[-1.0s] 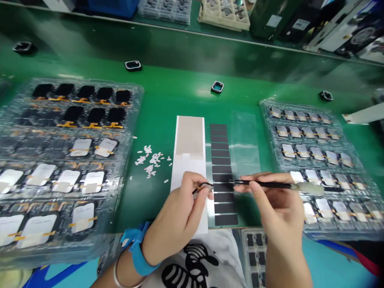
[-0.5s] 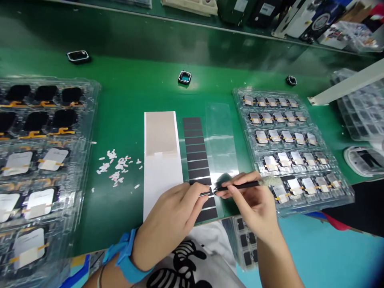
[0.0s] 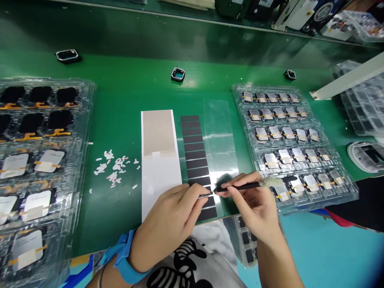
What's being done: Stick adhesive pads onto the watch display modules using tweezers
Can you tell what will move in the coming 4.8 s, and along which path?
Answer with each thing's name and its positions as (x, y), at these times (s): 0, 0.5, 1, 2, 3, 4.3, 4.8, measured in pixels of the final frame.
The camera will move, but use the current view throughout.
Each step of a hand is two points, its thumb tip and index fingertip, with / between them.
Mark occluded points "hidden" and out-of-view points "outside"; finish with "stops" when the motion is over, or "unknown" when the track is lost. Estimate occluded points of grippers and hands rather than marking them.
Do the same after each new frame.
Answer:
black tweezers with wrapped grip: (254, 185) (258, 183) (264, 224) (253, 212) (253, 216) (251, 202) (251, 202)
watch display module: (205, 195) (204, 196) (185, 190) (183, 186) stops
left hand: (203, 198)/(208, 197) (202, 198)/(206, 197) (187, 190)/(198, 163) (186, 191)/(193, 158) stops
right hand: (230, 188)/(232, 187) (237, 184)/(241, 184) (213, 202)/(228, 210) (211, 195)/(220, 201) (208, 198)/(220, 203) (211, 193)/(222, 195) (210, 191)/(220, 193)

